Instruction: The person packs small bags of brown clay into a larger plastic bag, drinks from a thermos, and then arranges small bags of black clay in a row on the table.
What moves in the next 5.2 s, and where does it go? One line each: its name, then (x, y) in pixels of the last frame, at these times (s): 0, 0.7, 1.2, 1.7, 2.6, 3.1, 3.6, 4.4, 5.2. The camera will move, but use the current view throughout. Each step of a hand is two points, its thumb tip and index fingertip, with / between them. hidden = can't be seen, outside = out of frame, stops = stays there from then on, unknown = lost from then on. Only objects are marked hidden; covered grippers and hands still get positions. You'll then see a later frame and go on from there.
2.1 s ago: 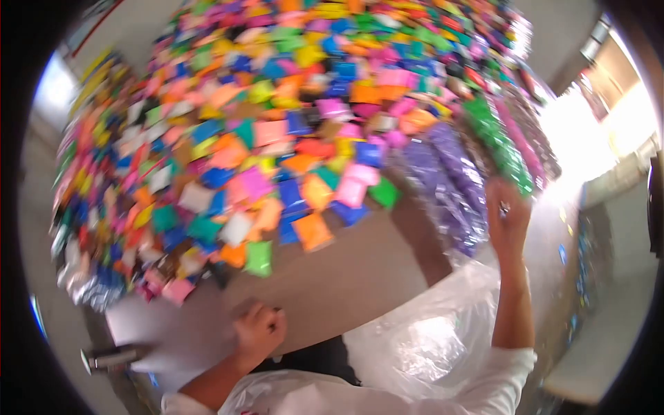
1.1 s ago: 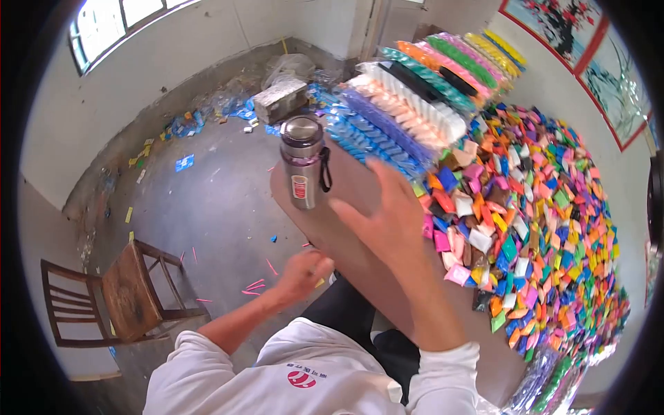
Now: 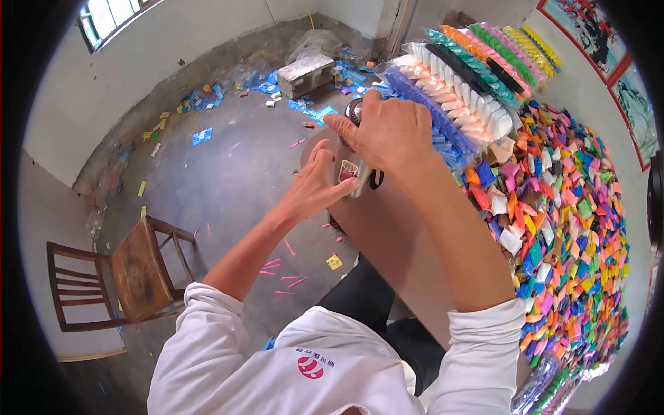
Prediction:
steel thermos: (354, 166) (365, 161) (366, 162) (360, 163) (354, 162) (365, 166) (369, 163) (439, 312) (456, 348)
round thermos lid: (357, 113) (367, 115) (371, 119) (373, 118) (407, 168) hidden hidden (375, 145) (375, 145)
left hand: (353, 185)/(331, 158) (376, 185)/(352, 155) (377, 187)/(353, 155) (377, 189)/(355, 157) (375, 189)/(355, 155) (377, 187)/(357, 153) (372, 201)/(358, 162) (369, 202)/(369, 191) (366, 201)/(368, 192)
right hand: (336, 124)/(378, 110) (358, 138)/(372, 105) (365, 136)/(373, 109) (376, 143)/(385, 111) (398, 177)/(413, 159) (398, 168)/(401, 147) (353, 176)/(382, 143) (456, 298)/(475, 250) (495, 334)/(515, 306)

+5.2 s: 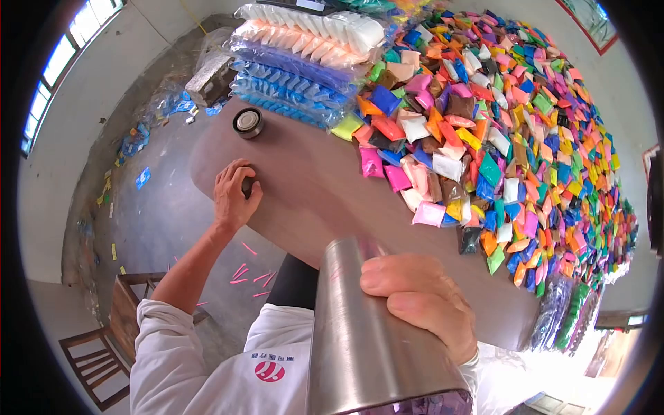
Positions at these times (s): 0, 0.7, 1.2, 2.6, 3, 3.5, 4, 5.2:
steel thermos: (373, 337) (381, 336) (379, 330) (337, 284) (309, 120) (263, 109) (264, 118) (264, 118)
small black clay bag: (469, 240) (469, 240) (469, 240) (469, 240) (469, 240) (469, 240) (469, 240) (447, 266)
left hand: (253, 185)/(250, 175) (253, 185)/(250, 175) (252, 185)/(249, 176) (251, 187)/(248, 178) (250, 185)/(247, 179) (249, 185)/(247, 182) (248, 184)/(247, 182) (406, 271)/(397, 268)
right hand: (368, 341)/(384, 298) (376, 327)/(400, 306) (365, 324)/(401, 309) (300, 257)/(318, 169) (268, 164)/(300, 107) (250, 141)/(285, 95) (300, 188)/(324, 158) (437, 269)/(447, 265)

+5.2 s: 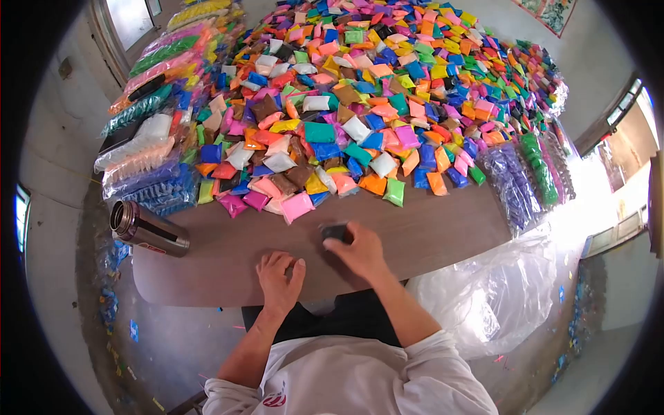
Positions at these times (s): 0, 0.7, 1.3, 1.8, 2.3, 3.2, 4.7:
small black clay bag: (335, 234) (312, 253) (305, 257) (308, 258) (239, 245) (218, 245) (218, 245)
small black clay bag: (230, 183) (230, 183) (230, 183) (230, 183) (230, 183) (226, 182) (298, 254)
left hand: (301, 263)/(295, 266) (307, 268)/(302, 262) (308, 272)/(299, 271) (300, 268)/(298, 273) (304, 278)/(304, 270) (304, 276)/(298, 277) (285, 264)/(285, 269)
right hand: (327, 243)/(341, 232) (310, 258)/(313, 257) (309, 256)/(307, 256) (307, 253)/(305, 245) (240, 243)/(241, 236) (227, 191)/(225, 179) (290, 249)/(286, 252)

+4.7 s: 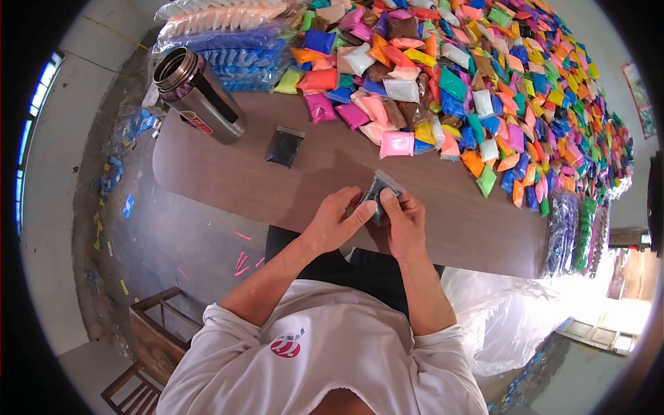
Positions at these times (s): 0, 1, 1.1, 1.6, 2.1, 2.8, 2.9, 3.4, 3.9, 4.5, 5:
small black clay bag: (381, 197) (322, 158) stops
small black clay bag: hidden hidden hidden hidden hidden outside outside outside (433, 150) (388, 202) (384, 200)
left hand: (372, 204)/(361, 208) (372, 218)/(361, 224) (371, 218)/(361, 224) (371, 223)/(375, 217) (374, 222)/(366, 225) (375, 212)/(359, 219) (375, 214)/(359, 220) (375, 209)/(364, 213) (368, 206)/(365, 211) (380, 218)/(374, 211) (379, 220)/(374, 210)
right hand: (387, 190)/(375, 191) (322, 151)/(324, 149) (321, 153)/(327, 146) (318, 162)/(325, 157) (336, 150)/(342, 153) outside outside outside (433, 161)/(433, 152) (387, 215)/(388, 210) (389, 206)/(383, 203)

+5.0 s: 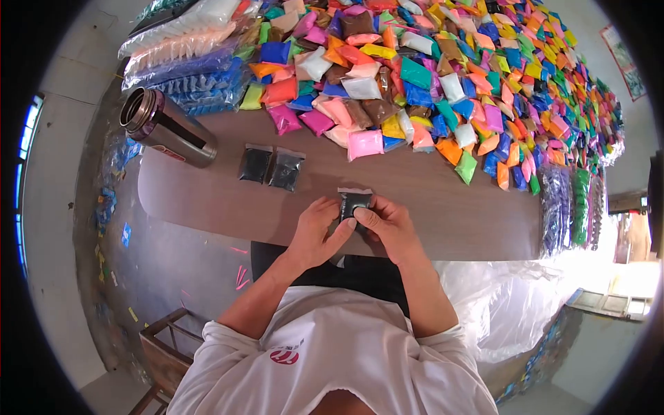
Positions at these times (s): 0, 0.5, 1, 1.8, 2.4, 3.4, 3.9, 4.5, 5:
small black clay bag: (354, 204) (333, 173) (318, 177) stops
small black clay bag: hidden hidden hidden hidden (400, 42) (359, 215) (372, 198) (353, 185) (351, 184)
left hand: (352, 225)/(346, 214) (353, 225)/(340, 231) (349, 226)/(340, 229) (353, 225)/(341, 231) (351, 223)/(343, 228) (357, 232)/(350, 222) (356, 229)/(349, 227) (356, 233)/(348, 233) (357, 229)/(349, 233)
right hand: (359, 210)/(354, 207) (337, 172)/(343, 172) (321, 176)/(337, 180) (454, 50)/(452, 43) (410, 47)/(404, 35) (363, 218)/(359, 211) (375, 198)/(378, 189) (353, 184)/(363, 170) (356, 183)/(366, 164)

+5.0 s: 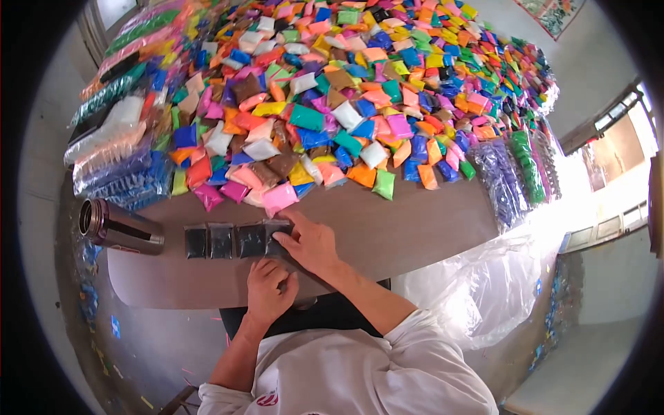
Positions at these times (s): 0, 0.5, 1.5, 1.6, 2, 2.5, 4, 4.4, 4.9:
small black clay bag: hidden hidden (378, 221) (358, 246) (351, 254) (330, 257) (308, 233) hidden hidden
left hand: (293, 276)/(285, 282) (292, 271)/(286, 278) (318, 259)/(310, 271) (332, 262)/(324, 271) (336, 272)/(328, 276) (337, 270)/(327, 279) (339, 274)/(332, 279) (338, 278)/(337, 260) (336, 284)/(333, 273)
right hand: (279, 236)/(283, 216) (439, 119)/(442, 111) (382, 222)/(374, 215) (361, 248)/(354, 235) (345, 256)/(339, 250) (332, 255)/(323, 249) (304, 228)/(311, 211) (254, 245)/(257, 220) (271, 239)/(275, 216)

